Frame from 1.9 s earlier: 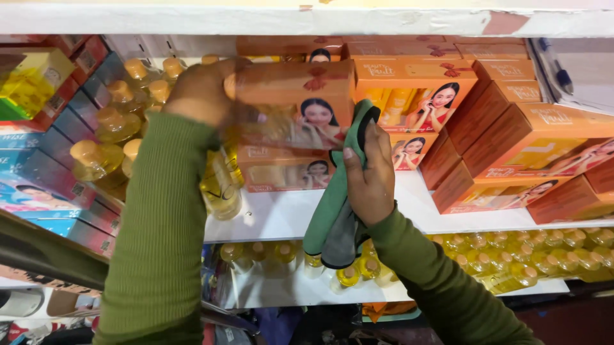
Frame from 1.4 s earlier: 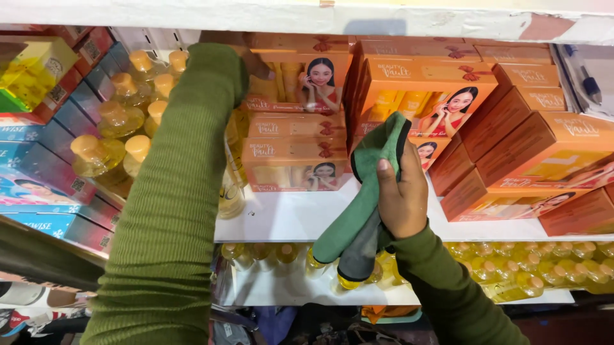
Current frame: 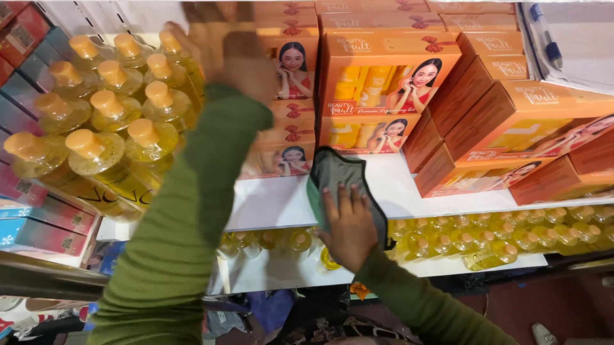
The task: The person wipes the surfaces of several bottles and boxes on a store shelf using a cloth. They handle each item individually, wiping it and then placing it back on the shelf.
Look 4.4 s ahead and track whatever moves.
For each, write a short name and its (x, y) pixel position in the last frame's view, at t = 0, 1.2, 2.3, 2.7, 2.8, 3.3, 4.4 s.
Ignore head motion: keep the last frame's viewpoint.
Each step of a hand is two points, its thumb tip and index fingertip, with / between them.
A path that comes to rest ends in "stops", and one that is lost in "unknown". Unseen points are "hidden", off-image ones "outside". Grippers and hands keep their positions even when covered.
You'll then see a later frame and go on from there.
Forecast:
green and gray cloth: (343, 187) (403, 207) (388, 202) (341, 214) (375, 204) (350, 218) (378, 224)
orange Beauty Vault box: (387, 77) (359, 209) (351, 200) (360, 191) (348, 197) (365, 194) (346, 220)
left hand: (263, 42)/outside (345, 232)/(319, 199) (339, 220)/(321, 179) (333, 216)/(318, 178) (337, 220)/(320, 180) (336, 225)/(325, 196) (323, 236)/(341, 225)
right hand: (317, 233)/(328, 189) (406, 214)/(404, 173) (384, 174)/(379, 164) (340, 205)/(336, 186) (373, 183)/(369, 170) (346, 214)/(342, 195) (356, 204)/(346, 172)

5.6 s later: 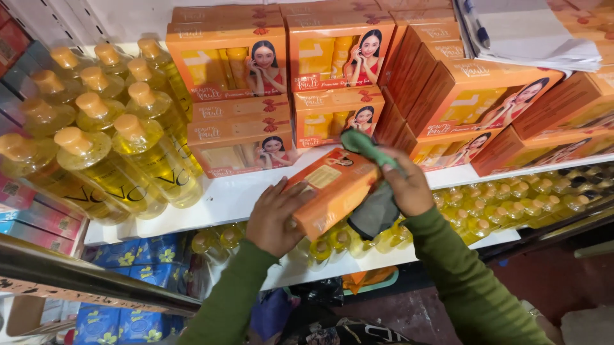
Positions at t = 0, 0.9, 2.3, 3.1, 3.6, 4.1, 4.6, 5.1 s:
green and gray cloth: (374, 187) (354, 210) (370, 193) (338, 207) (338, 209) (340, 202) (366, 181) (317, 203)
orange Beauty Vault box: (331, 190) (321, 187) (323, 197) (335, 202) (328, 204) (334, 202) (317, 184) (266, 166)
left hand: (307, 225)/(315, 192) (306, 197)/(302, 185) (312, 226)/(290, 188) (309, 224)/(321, 216) (310, 225)/(328, 211) (308, 225)/(329, 206) (286, 206)/(261, 172) (236, 191)/(214, 182)
right hand: (382, 170)/(376, 155) (356, 187)/(354, 160) (378, 168)/(381, 139) (315, 214)/(305, 181) (304, 183)/(292, 169) (342, 223)/(329, 198) (386, 158)/(380, 137) (328, 166)/(325, 146)

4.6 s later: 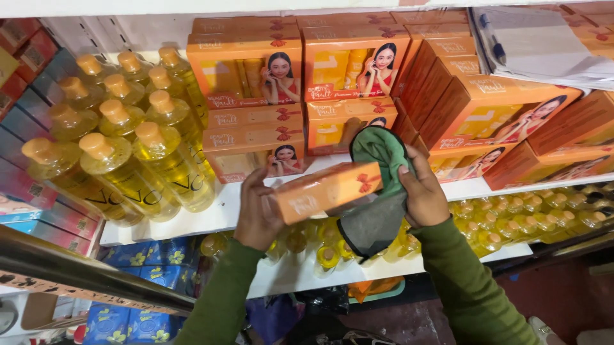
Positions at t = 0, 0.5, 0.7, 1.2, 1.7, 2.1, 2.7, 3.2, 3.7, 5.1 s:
green and gray cloth: (376, 192) (325, 211) (322, 205) (306, 218) (309, 217) (318, 221) (318, 217) (326, 216) (371, 183) (362, 172)
orange Beauty Vault box: (326, 194) (275, 173) (267, 172) (260, 171) (260, 168) (268, 167) (271, 167) (271, 167) (261, 170) (261, 170)
orange Beauty Vault box: (349, 125) (349, 125) (349, 125) (349, 125) (349, 125) (349, 125) (349, 125) (349, 125) (359, 120) (358, 179)
left hand: (294, 214)/(271, 179) (246, 197)/(224, 187) (233, 202)/(211, 187) (250, 214)/(209, 190) (250, 181)/(216, 154) (268, 151)/(240, 128) (265, 152)/(246, 127) (266, 150)/(247, 126) (326, 129)/(317, 107) (355, 222)/(313, 175)
right hand: (397, 169)/(391, 148) (338, 175)/(335, 155) (338, 175)/(337, 160) (322, 188)/(321, 171) (318, 190)/(323, 167) (317, 194)/(320, 154) (316, 195)/(318, 157) (325, 188)/(321, 153) (342, 194)/(343, 163) (373, 196)/(356, 182)

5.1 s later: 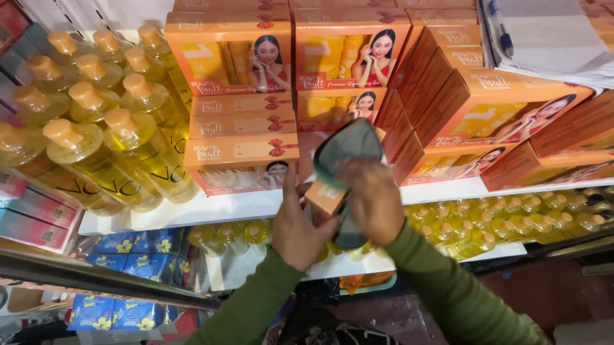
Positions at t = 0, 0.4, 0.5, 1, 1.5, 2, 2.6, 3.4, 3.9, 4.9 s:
green and gray cloth: (347, 168) (364, 171) (362, 169) (357, 188) (353, 187) (339, 201) (375, 196) (353, 217) (365, 206) (374, 199)
orange Beauty Vault box: (343, 174) (342, 184) (334, 175) (323, 180) (321, 181) (358, 191) (334, 208) (347, 211) (337, 218) (344, 206)
left hand: (339, 219)/(296, 168) (333, 226)/(315, 193) (331, 224)/(312, 189) (317, 217)/(305, 175) (315, 216)/(306, 175) (334, 244)/(313, 187) (333, 253)/(359, 241) (336, 258)/(363, 262) (335, 254)/(369, 252) (336, 235)/(331, 191)
right hand: (359, 193)/(341, 178) (375, 163)/(363, 145) (367, 158)/(369, 130) (358, 175)/(373, 143) (351, 184)/(370, 153) (345, 222)/(320, 191) (366, 194)/(351, 168) (317, 211)/(303, 183) (332, 206)/(321, 168) (382, 186)/(391, 161)

